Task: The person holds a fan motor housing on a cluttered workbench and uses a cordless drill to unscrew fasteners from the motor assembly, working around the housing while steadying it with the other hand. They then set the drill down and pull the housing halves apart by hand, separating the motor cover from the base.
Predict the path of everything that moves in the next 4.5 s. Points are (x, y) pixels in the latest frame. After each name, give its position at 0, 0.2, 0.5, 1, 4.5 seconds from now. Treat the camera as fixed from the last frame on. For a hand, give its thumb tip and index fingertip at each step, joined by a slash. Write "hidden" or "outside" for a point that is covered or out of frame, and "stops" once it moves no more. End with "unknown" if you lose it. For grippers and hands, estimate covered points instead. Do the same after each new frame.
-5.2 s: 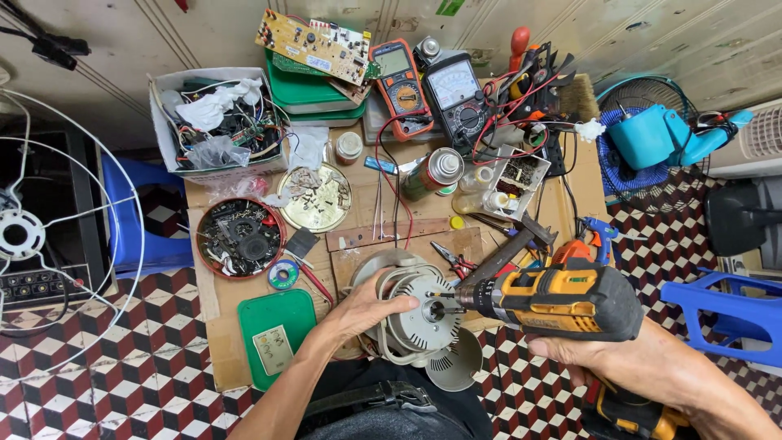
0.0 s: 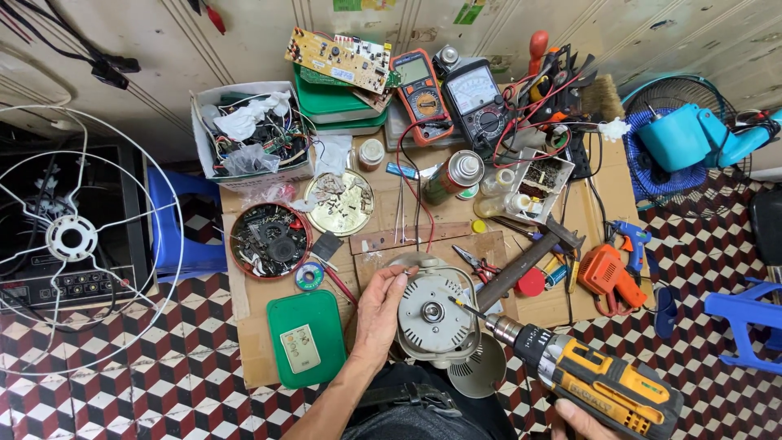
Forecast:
yellow and black cordless drill: hidden (581, 364) (538, 325) (514, 297) (553, 330)
left hand: (401, 278)/(409, 272) (400, 278)/(406, 272) (393, 271)/(400, 267) (367, 257)/(365, 253) (395, 243)/(408, 242)

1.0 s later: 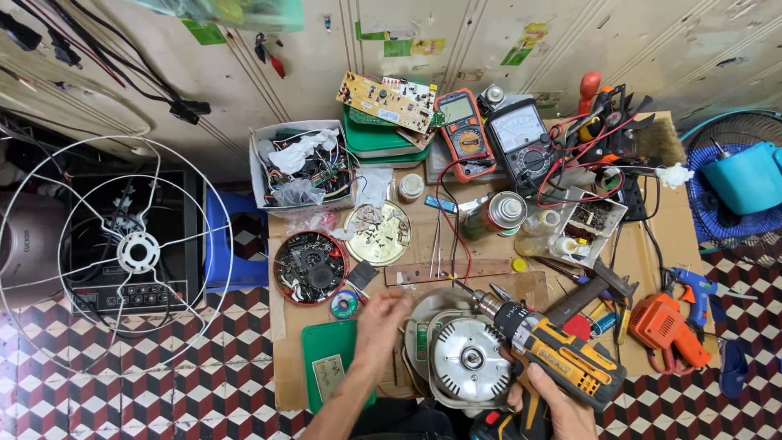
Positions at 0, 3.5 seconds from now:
yellow and black cordless drill: (558, 358) (603, 401)
left hand: (405, 298)/(402, 294) (436, 298)/(449, 296)
right hand: (531, 366)/(523, 342) (575, 416)/(553, 378)

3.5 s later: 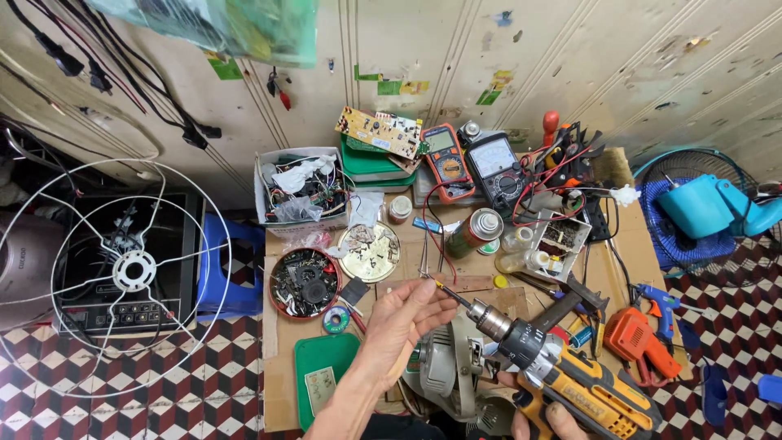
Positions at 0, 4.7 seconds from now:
left hand: (421, 283)/(433, 285) (455, 345)/(436, 327)

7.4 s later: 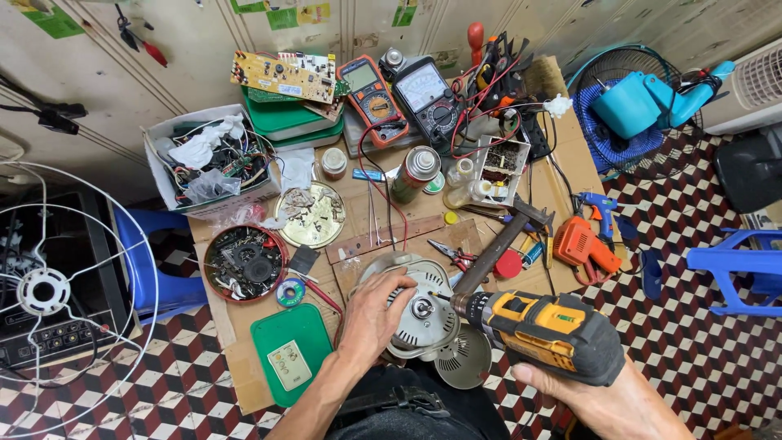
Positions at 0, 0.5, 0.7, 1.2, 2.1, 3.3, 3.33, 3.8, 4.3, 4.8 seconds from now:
yellow and black cordless drill: (545, 331) (550, 336) (551, 335) (549, 334) (568, 347) (547, 340) stops
right hand: (515, 371)/(517, 324) (519, 374)/(517, 325) (520, 374)/(517, 325) (519, 374)/(511, 324) (535, 382)/(536, 342) (515, 381)/(508, 329) (515, 381)/(509, 329) (522, 374)/(517, 330) (525, 374)/(520, 332) (523, 367)/(522, 337)

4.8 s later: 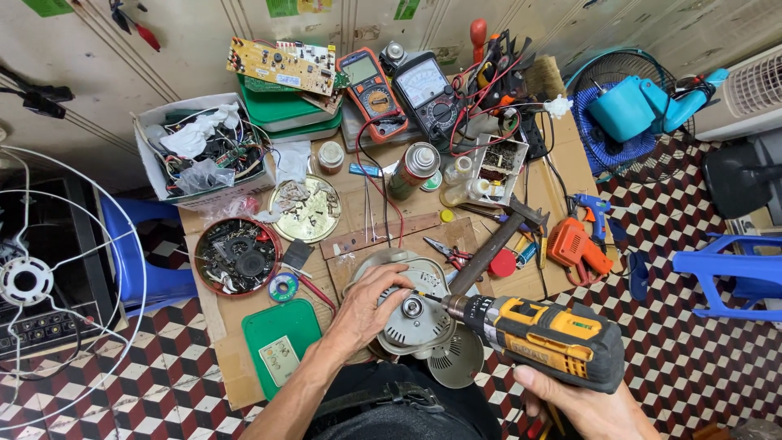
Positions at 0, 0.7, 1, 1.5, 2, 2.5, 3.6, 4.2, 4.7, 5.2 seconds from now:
yellow and black cordless drill: (549, 340) (557, 332) (557, 331) (545, 323) (540, 297) (537, 285) (525, 286) (523, 281) (515, 280) (522, 279)
left hand: (407, 296)/(407, 286) (401, 292)/(368, 270) (405, 291)/(371, 267) (412, 291)/(377, 270) (410, 305)/(379, 270) (412, 314)/(378, 260) (411, 315)/(379, 261) stops
right hand: (518, 364)/(518, 335) (543, 342)/(526, 328) (536, 354)/(527, 345) (515, 363)/(511, 315) (513, 337)/(509, 296) (508, 334)/(506, 302) (497, 337)/(492, 299) (498, 331)/(495, 303) (500, 333)/(486, 298) (513, 326)/(495, 292)

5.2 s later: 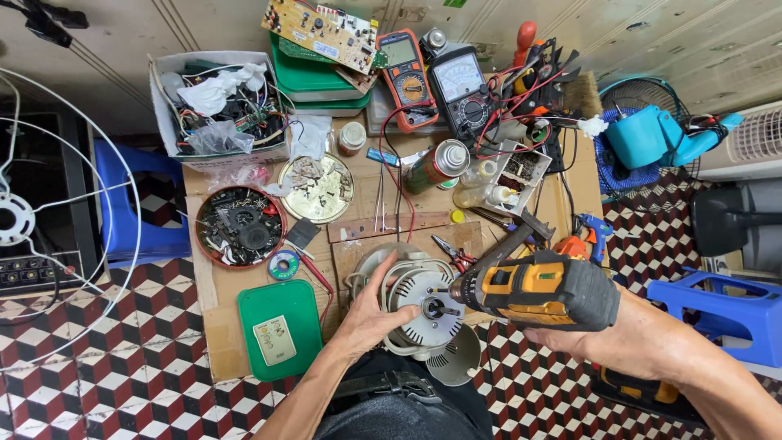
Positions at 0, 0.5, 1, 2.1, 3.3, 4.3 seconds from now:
yellow and black cordless drill: (542, 292) (535, 291) (532, 293) (511, 300) (555, 378) (579, 280)
grey fan motor assembly: (423, 308) (420, 306) (421, 307) (419, 310) (417, 296) (415, 286)
left hand: (417, 314)/(394, 253) (415, 313)/(393, 253) (416, 314)/(396, 254) (414, 311)/(397, 255) (423, 312)/(394, 282) (411, 298)/(385, 267)
right hand: (528, 338)/(511, 301) (530, 336)/(500, 286) (536, 338)/(518, 310) (530, 345)/(512, 308) (533, 417)/(535, 376) (569, 283)/(558, 273)

